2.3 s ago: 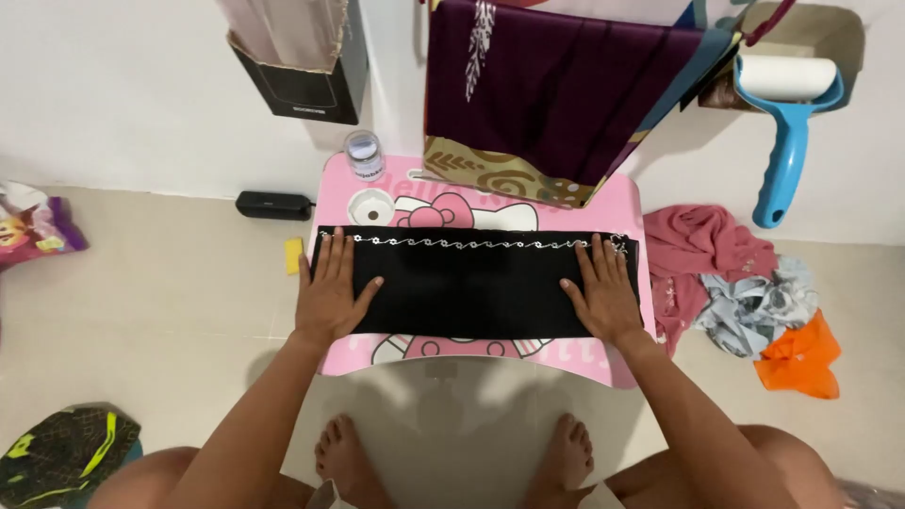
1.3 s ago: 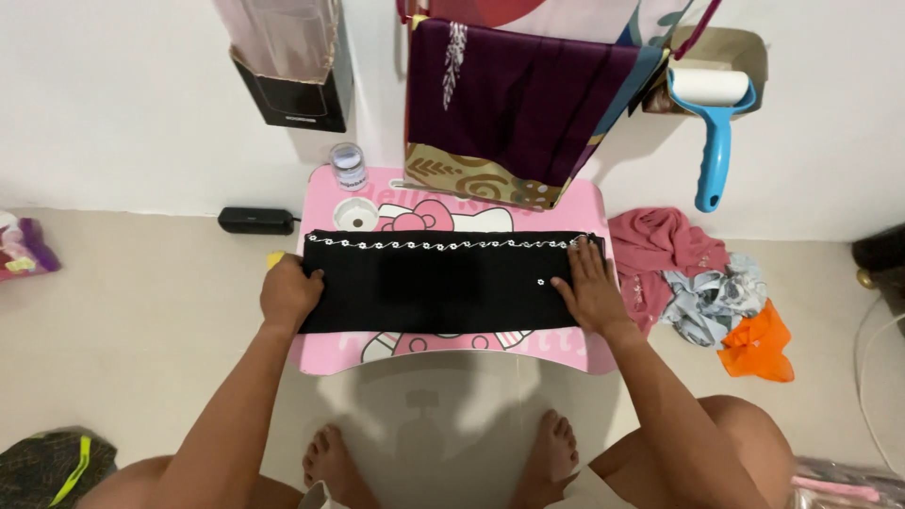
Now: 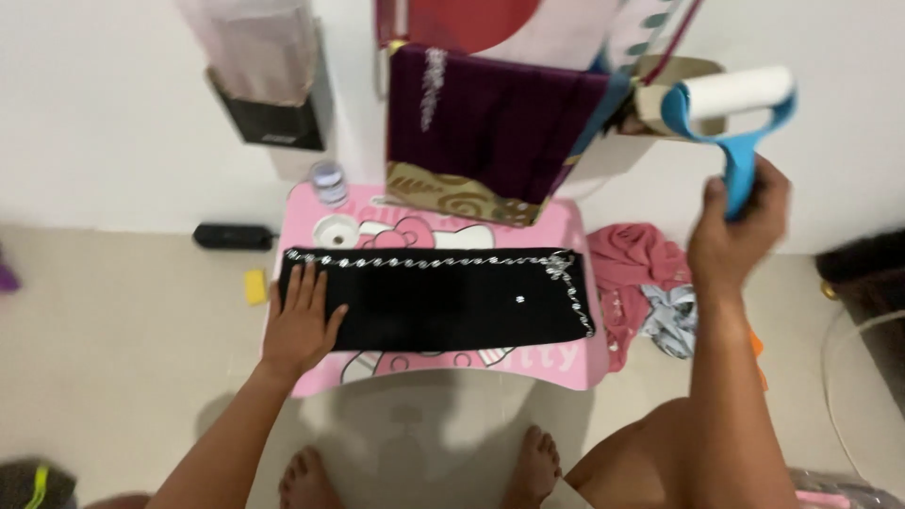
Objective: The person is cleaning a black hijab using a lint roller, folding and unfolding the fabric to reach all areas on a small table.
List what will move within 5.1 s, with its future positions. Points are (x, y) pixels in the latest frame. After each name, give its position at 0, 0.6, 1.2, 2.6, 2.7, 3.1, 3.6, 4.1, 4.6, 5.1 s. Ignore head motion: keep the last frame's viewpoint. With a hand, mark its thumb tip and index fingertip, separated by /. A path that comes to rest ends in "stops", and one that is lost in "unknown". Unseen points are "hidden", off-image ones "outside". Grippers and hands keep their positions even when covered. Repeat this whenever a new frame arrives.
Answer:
blue lint roller: (737, 136) (442, 306) (368, 303) (475, 302) (512, 303) (560, 293) (572, 295) (429, 301) (525, 299) (347, 306)
left hand: (345, 306)/(324, 275) (334, 310)/(309, 278) (285, 269)/(257, 237) (350, 339)/(324, 300) (347, 347)/(325, 301) (347, 350)/(325, 299) (343, 350)/(323, 298) (347, 334)/(318, 298) (312, 317)/(295, 301) (286, 331)/(276, 297)
right hand: (717, 184)/(750, 164) (453, 314)/(440, 297) (373, 310)/(358, 293) (478, 310)/(467, 294) (519, 309)/(508, 293) (574, 306)/(567, 289) (586, 306)/(580, 287) (434, 309)/(420, 295) (527, 308)/(515, 293) (347, 315)/(333, 298)

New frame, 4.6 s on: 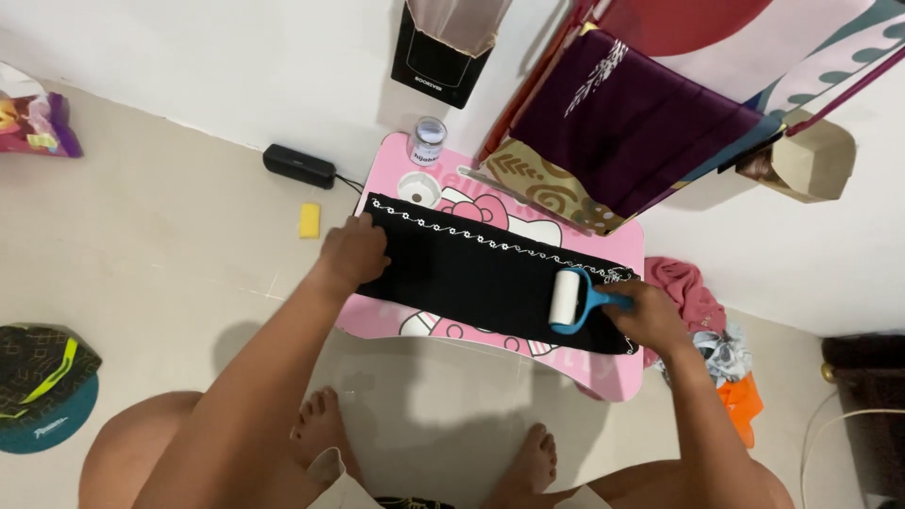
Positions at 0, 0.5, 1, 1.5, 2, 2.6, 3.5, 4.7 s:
black hijab with white trim: (492, 277) (492, 277) (492, 277) (492, 277) (492, 277) (499, 285) (522, 260) (515, 287)
blue lint roller: (588, 300) (424, 259) (622, 291) (855, 193) (815, 193) (806, 196) stops
left hand: (387, 261)/(372, 241) (363, 268)/(359, 232) (365, 269)/(363, 224) (346, 267)/(349, 230) (366, 269)/(361, 233) (391, 227)/(399, 195) (387, 192)/(388, 179) (401, 240)/(368, 234)
right hand: (607, 307)/(596, 290) (442, 268)/(431, 248) (649, 306)/(641, 285) (849, 227)/(885, 208) (810, 228)/(869, 217) (619, 282)/(615, 259) (656, 272)/(658, 257) (571, 330)/(571, 314)

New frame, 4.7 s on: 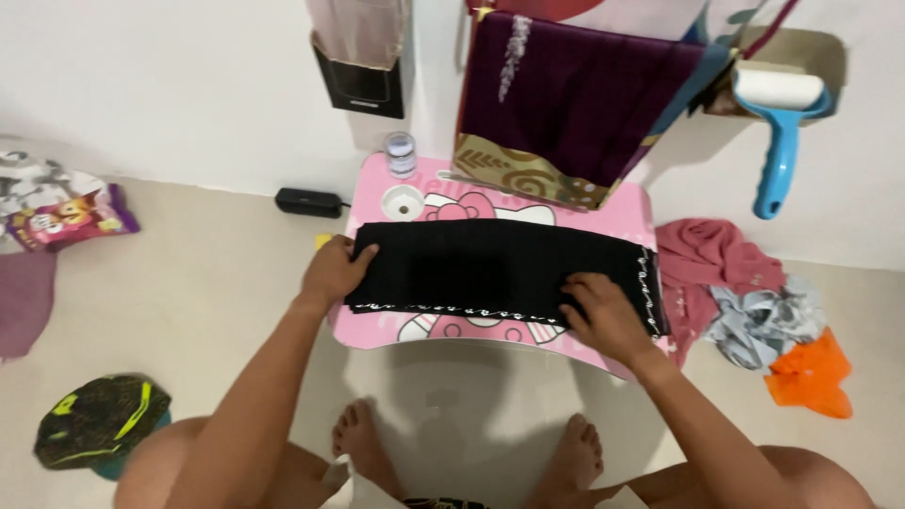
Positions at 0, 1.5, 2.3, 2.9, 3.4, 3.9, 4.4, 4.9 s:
blue lint roller: (782, 122) (782, 122) (782, 122) (782, 122) (878, 111) (610, 266) (494, 238) (621, 261)
left hand: (379, 248)/(354, 249) (414, 251)/(394, 224) (406, 264)/(371, 229) (399, 265)/(365, 225) (405, 268)/(370, 226) stops
right hand: (565, 308)/(563, 291) (565, 250)/(586, 226) (592, 277)/(621, 239) (787, 161)/(804, 149) (847, 167)/(885, 146) (632, 281)/(632, 263) (515, 249)/(507, 231) (652, 274)/(645, 255)

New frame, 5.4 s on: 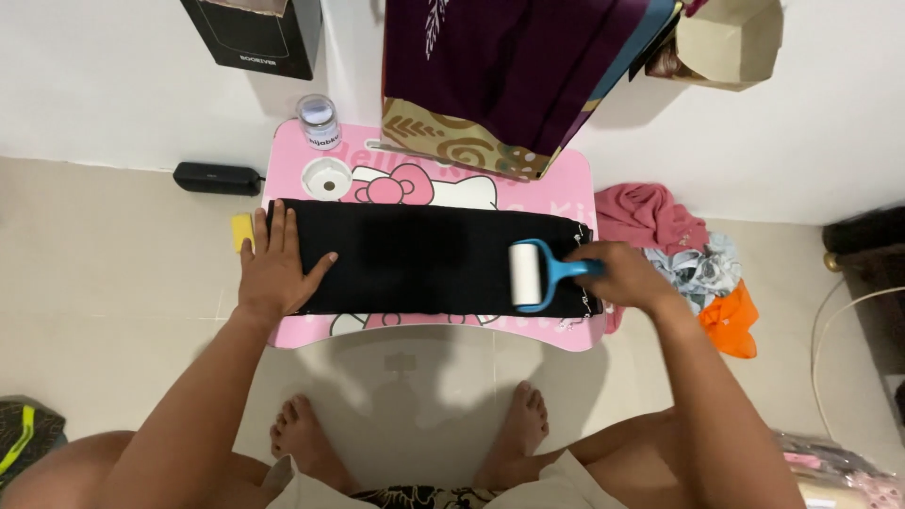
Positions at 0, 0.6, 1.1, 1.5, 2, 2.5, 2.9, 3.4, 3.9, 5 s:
blue lint roller: (552, 271) (486, 265) (554, 237) (562, 235) (444, 225) (299, 212) (463, 252) (271, 259) (390, 270) (332, 222)
left hand: (335, 253)/(291, 215) (336, 254)/(290, 215) (335, 253)/(290, 216) (334, 254)/(289, 216) (325, 244)/(285, 203) (213, 215)/(180, 181) (222, 235)/(213, 207) (220, 233)/(228, 214) (218, 224)/(224, 216) (292, 249)/(287, 239)
right hand: (576, 283)/(568, 264) (510, 274)/(498, 257) (577, 249)/(573, 229) (582, 249)/(580, 231) (467, 235)/(459, 216) (319, 223)/(311, 202) (487, 267)/(482, 245) (299, 269)/(288, 247) (413, 281)/(404, 264) (353, 232)/(346, 213)

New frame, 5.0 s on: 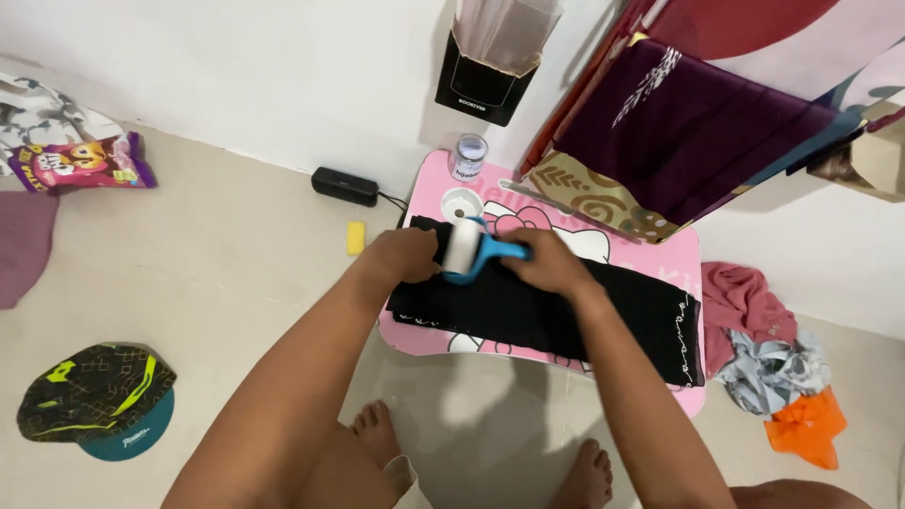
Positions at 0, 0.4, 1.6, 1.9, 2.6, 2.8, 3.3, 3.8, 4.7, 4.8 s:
blue lint roller: (482, 247) (590, 272) (702, 343) (842, 255) outside (891, 185) (889, 193) stops
left hand: (436, 264)/(427, 254) (433, 269)/(421, 267) (415, 289)/(425, 249) (419, 273)/(424, 254) (415, 275)/(425, 254) (422, 272)/(426, 258) (430, 294)/(424, 265) (406, 320)/(405, 307) (417, 330)/(403, 323) (425, 313)/(404, 311)
right hand: (502, 260)/(497, 242) (616, 283)/(611, 263) (735, 363)/(726, 340) (886, 298)/(902, 268) outside (893, 215)/outside outside (684, 391)/(688, 369) (689, 374)/(679, 356) (677, 355)/(670, 336)

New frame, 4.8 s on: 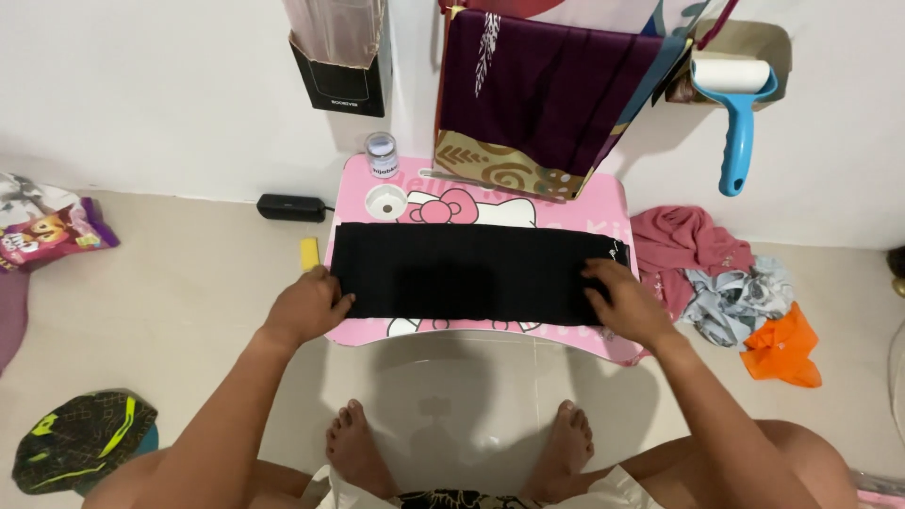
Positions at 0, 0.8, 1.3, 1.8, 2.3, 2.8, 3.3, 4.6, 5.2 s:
black hijab with white trim: (478, 273) (482, 278) (485, 274) (511, 273) (518, 277) (525, 273) (533, 277) (513, 273) (519, 276)
left hand: (350, 304)/(334, 307) (354, 302)/(338, 299) (365, 261)/(357, 258) (443, 279)/(455, 265) (472, 289)/(480, 285) (531, 339)/(520, 284) (518, 335)/(494, 313) (484, 339)/(491, 306) (466, 352)/(485, 313)
right hand: (591, 296)/(584, 279) (472, 239)/(486, 221) (460, 216)/(463, 217) (410, 250)/(423, 221) (446, 275)/(442, 260) (454, 241)/(459, 237) (557, 270)/(569, 262) (578, 278)/(583, 250) (588, 290)/(592, 265)

